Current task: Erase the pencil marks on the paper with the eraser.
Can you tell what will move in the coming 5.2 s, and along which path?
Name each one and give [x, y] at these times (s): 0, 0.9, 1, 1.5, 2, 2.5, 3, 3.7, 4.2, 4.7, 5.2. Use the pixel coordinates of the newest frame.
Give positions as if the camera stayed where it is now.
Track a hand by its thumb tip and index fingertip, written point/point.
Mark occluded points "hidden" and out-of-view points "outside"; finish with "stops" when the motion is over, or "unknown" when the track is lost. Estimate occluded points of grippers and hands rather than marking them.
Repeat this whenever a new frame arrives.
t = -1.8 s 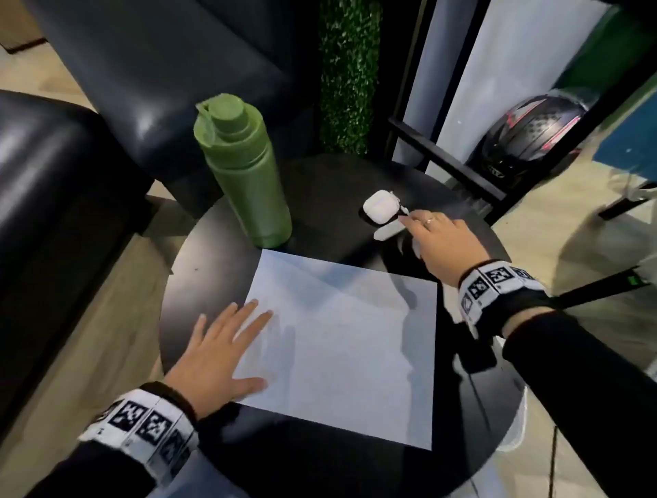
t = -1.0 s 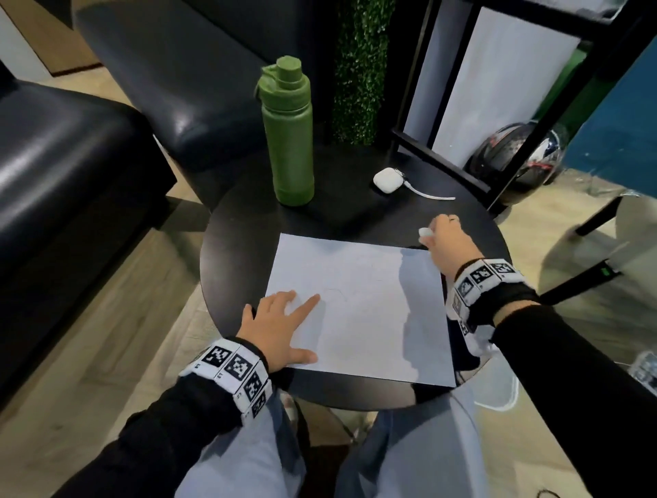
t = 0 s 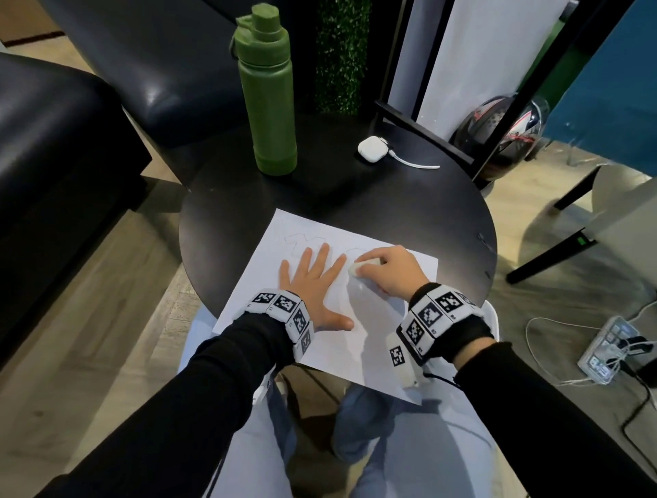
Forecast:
white eraser: [360, 268] [362, 271] [364, 264] [360, 278] [353, 264] [357, 252] [358, 286] [357, 257] [364, 280] [373, 283] [365, 269]
left hand: [352, 319]/[342, 252] [332, 293]/[344, 247] [335, 299]/[354, 246] [336, 298]/[364, 235] [335, 309]/[361, 234] [337, 308]/[360, 233] [337, 309]/[365, 238] stops
right hand: [360, 265]/[354, 260] [353, 273]/[349, 270] [357, 266]/[351, 262] [352, 279]/[351, 279] [350, 264]/[346, 264] [350, 256]/[348, 257] [351, 284]/[347, 286] [355, 258]/[351, 262] [360, 278]/[358, 284] [371, 283]/[365, 283] [365, 268]/[360, 271]

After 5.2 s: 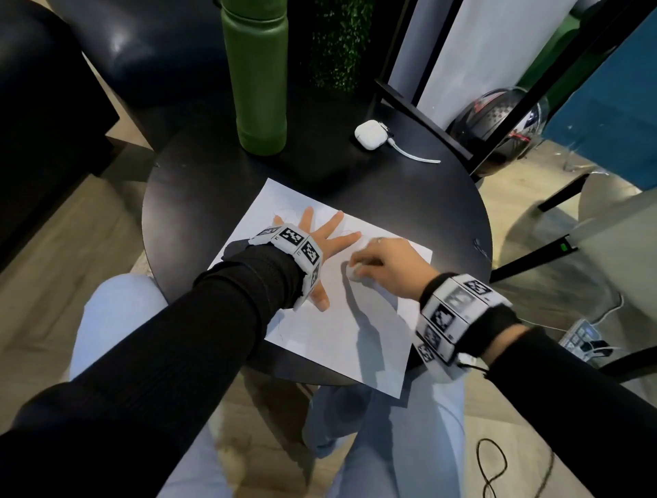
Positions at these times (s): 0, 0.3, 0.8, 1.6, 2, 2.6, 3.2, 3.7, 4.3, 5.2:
white eraser: [354, 271] [368, 283] [339, 253] [348, 259] [351, 271] [348, 260] [341, 268] [343, 266] [329, 273] [358, 253]
left hand: [319, 309]/[355, 232] [321, 309]/[357, 234] [307, 297]/[344, 235] [306, 305]/[339, 225] [305, 304]/[340, 226] [307, 306]/[341, 228] [307, 305]/[343, 229] [311, 303]/[341, 224] [308, 300]/[339, 223] [328, 310]/[341, 230]
right hand: [354, 269]/[349, 272] [366, 284]/[363, 286] [333, 253]/[331, 254] [341, 258]/[338, 258] [349, 270]/[342, 266] [348, 261]/[344, 259] [339, 264]/[329, 266] [338, 263]/[333, 266] [324, 274]/[324, 274] [348, 252]/[347, 252]

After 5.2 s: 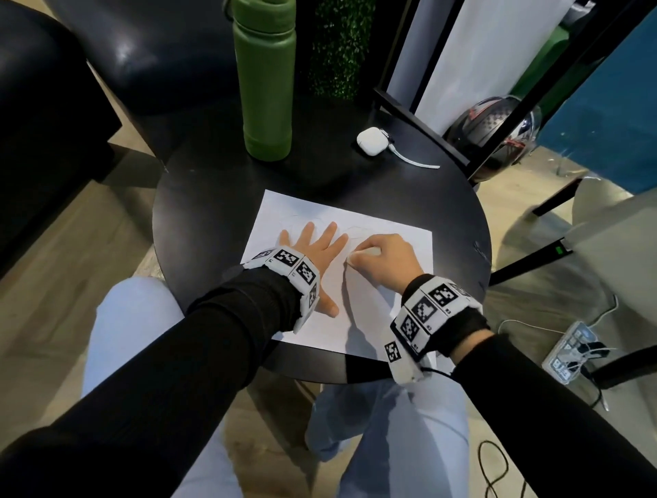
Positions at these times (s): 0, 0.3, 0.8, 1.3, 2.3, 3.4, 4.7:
white eraser: [361, 254] [348, 278] [359, 266] [358, 280] [361, 302] [335, 281] [334, 262]
left hand: [333, 310]/[344, 233] [332, 313]/[345, 232] [332, 313]/[344, 233] [333, 314]/[344, 233] [335, 312]/[344, 231] [299, 309]/[325, 222] [301, 305]/[329, 224]
right hand: [352, 253]/[350, 253] [339, 278]/[334, 280] [353, 263]/[347, 261] [350, 279]/[345, 278] [349, 301]/[344, 306] [322, 282]/[323, 284] [328, 268]/[330, 266]

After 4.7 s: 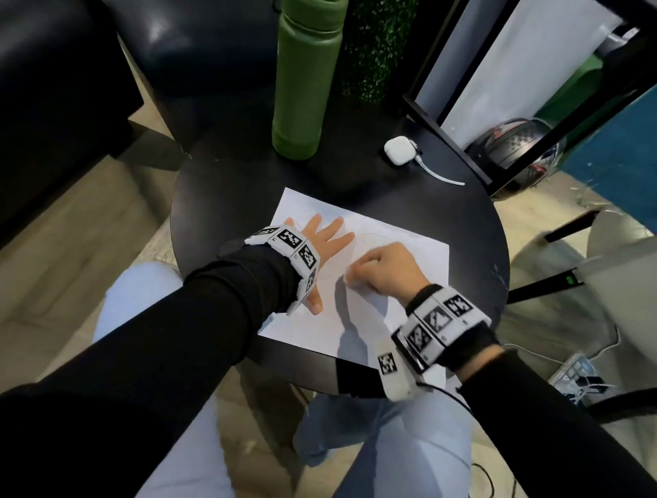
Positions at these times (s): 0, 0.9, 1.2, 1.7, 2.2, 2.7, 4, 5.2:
white eraser: [352, 272] [362, 262] [350, 301] [362, 271] [366, 269] [367, 288] [355, 286] [360, 249]
left hand: [312, 311]/[349, 232] [322, 319]/[353, 233] [322, 319]/[353, 232] [323, 318]/[359, 234] [323, 320]/[360, 235] [323, 319]/[359, 234] [327, 318]/[352, 230] [317, 304]/[338, 226]
right hand: [345, 277]/[347, 275] [352, 267]/[351, 263] [335, 303]/[335, 301] [350, 275]/[351, 273] [357, 271]/[355, 267] [358, 285]/[355, 284] [344, 282]/[342, 280] [349, 252]/[348, 249]

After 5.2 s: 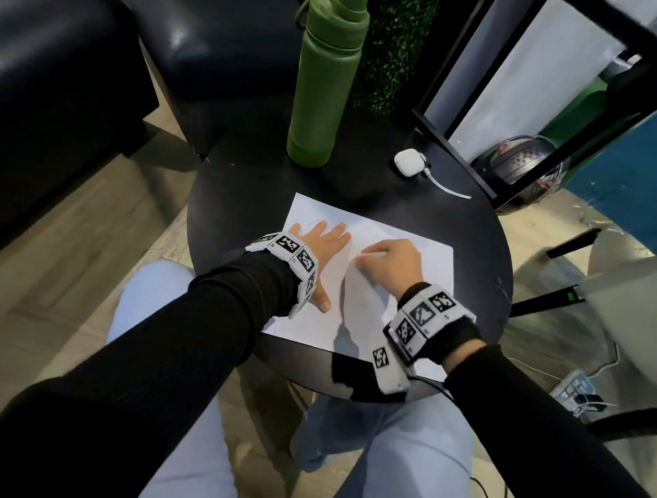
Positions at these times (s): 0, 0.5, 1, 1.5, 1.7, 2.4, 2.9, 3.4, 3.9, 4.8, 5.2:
white eraser: [368, 256] [360, 259] [332, 276] [354, 256] [338, 270] [366, 252] [338, 268] [349, 255] [367, 254] [345, 280] [338, 279]
left hand: [323, 307]/[347, 232] [321, 306]/[346, 233] [315, 294]/[346, 228] [320, 306]/[345, 231] [314, 295]/[345, 229] [325, 309]/[345, 231] [314, 294]/[345, 228] [327, 307]/[346, 229] [326, 308]/[349, 233] [322, 303]/[349, 233] [318, 301]/[349, 234]
right hand: [358, 258]/[356, 254] [350, 260]/[348, 258] [329, 275]/[323, 276] [349, 255]/[345, 255] [334, 268]/[328, 270] [356, 253]/[354, 251] [338, 270]/[333, 272] [350, 253]/[351, 254] [358, 254]/[358, 252] [340, 281]/[337, 278] [333, 280]/[329, 277]

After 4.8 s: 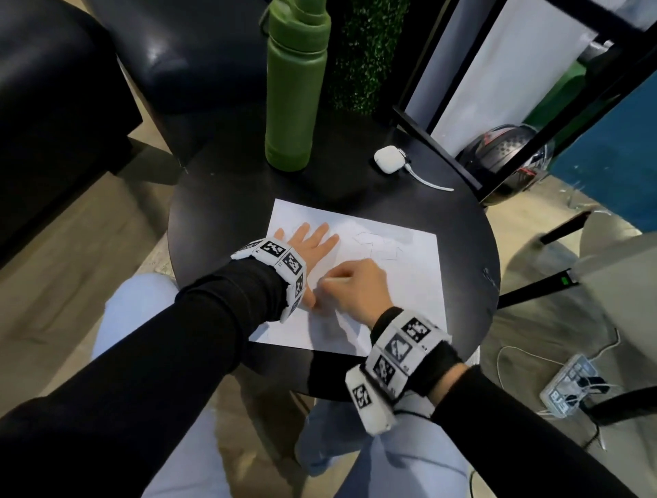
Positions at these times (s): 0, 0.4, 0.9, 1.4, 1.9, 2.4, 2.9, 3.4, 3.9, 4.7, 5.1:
white eraser: [332, 280] [324, 280] [338, 276] [377, 277] [407, 273] [415, 260] [427, 276] [438, 276] [390, 289] [372, 315] [322, 263]
white sheet of paper: [347, 279] [346, 280] [347, 278] [349, 284] [349, 284] [350, 284] [349, 283] [348, 282] [348, 283] [352, 288] [350, 296]
left hand: [312, 306]/[334, 233] [308, 304]/[334, 235] [316, 310]/[334, 235] [278, 311]/[300, 224] [278, 314]/[301, 226] [275, 312]/[301, 227] [277, 312]/[302, 226] [278, 312]/[301, 225] [277, 314]/[300, 226] [276, 314]/[303, 226] [294, 283]/[306, 218]
right hand: [326, 282]/[323, 279] [319, 281]/[315, 279] [337, 275]/[335, 273] [383, 260]/[366, 269] [415, 259]/[393, 260] [416, 247]/[396, 243] [436, 260]/[418, 264] [447, 261]/[428, 265] [379, 284]/[378, 285] [369, 314]/[358, 315] [316, 265]/[311, 262]

